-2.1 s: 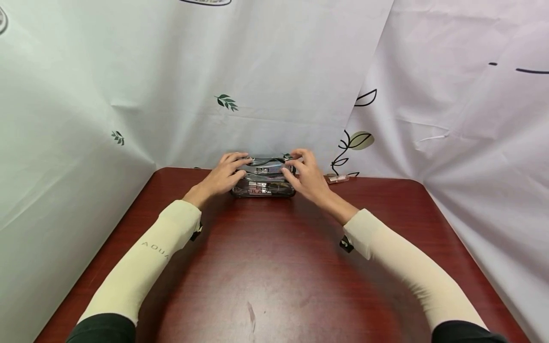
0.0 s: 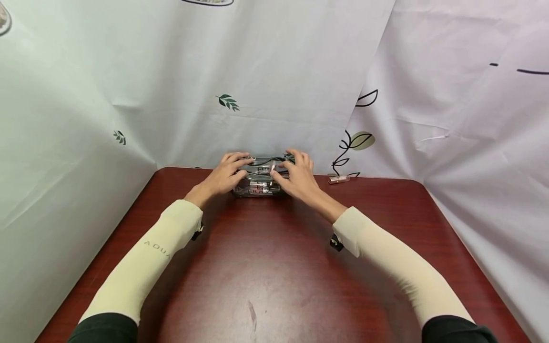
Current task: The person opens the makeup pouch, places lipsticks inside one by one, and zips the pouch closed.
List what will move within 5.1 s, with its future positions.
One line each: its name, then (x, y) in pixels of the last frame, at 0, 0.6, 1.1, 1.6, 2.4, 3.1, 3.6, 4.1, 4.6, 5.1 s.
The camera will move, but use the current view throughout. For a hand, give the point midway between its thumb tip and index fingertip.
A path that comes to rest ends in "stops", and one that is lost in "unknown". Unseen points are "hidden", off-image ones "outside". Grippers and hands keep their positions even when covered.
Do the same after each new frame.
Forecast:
pink lipstick with white cap: (340, 179) (340, 179) hidden hidden (335, 177) (333, 176) (325, 181) (319, 179) (308, 164) (293, 162)
right hand: (272, 169) (301, 161) (318, 167) (327, 173) (332, 178) (331, 181) (325, 183) (318, 173) (308, 160) (292, 158)

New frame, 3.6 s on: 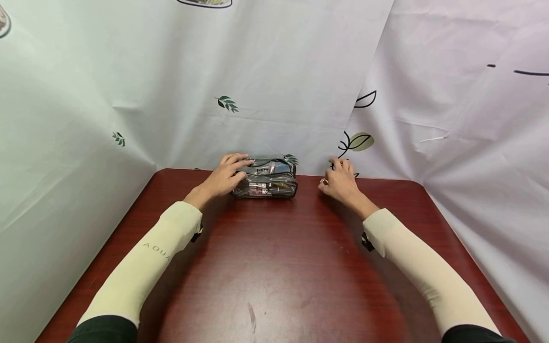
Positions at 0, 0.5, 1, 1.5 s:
pink lipstick with white cap: (324, 182) (318, 180) (307, 165) (292, 162)
right hand: (324, 184) (318, 174) (307, 161) (291, 159)

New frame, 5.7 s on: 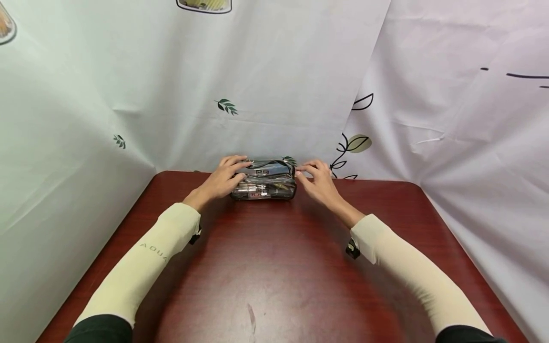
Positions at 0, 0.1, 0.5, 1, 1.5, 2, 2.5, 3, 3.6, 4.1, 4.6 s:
left hand: (242, 168) (243, 167) (243, 167) (255, 164) (258, 170) (259, 172) stops
right hand: (292, 173) (293, 174) (294, 179) (293, 181) (292, 183) (292, 184) (292, 184) (290, 183) (290, 185) (291, 187) (295, 185)

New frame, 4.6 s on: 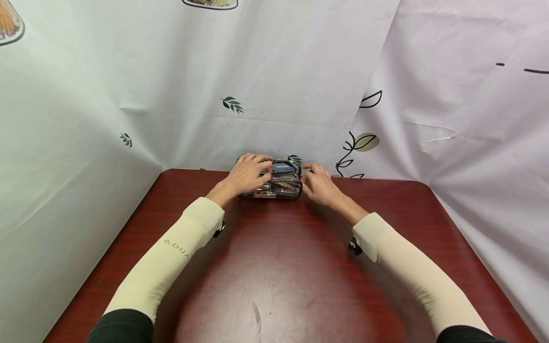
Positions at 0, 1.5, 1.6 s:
right hand: (300, 184) (297, 165) (297, 165)

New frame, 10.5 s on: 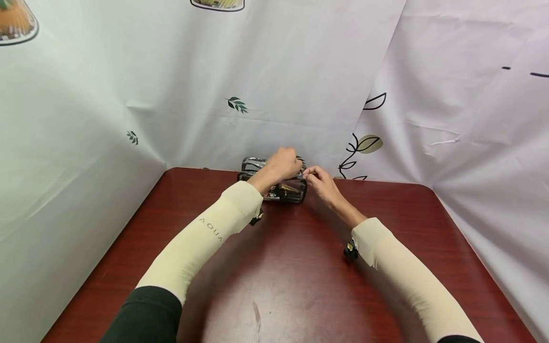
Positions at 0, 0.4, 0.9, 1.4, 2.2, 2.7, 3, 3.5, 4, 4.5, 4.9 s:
left hand: (291, 165) (286, 165) (275, 164) (278, 167) (274, 161) (256, 157) (245, 155) (235, 158) (232, 163) (234, 167) (236, 171)

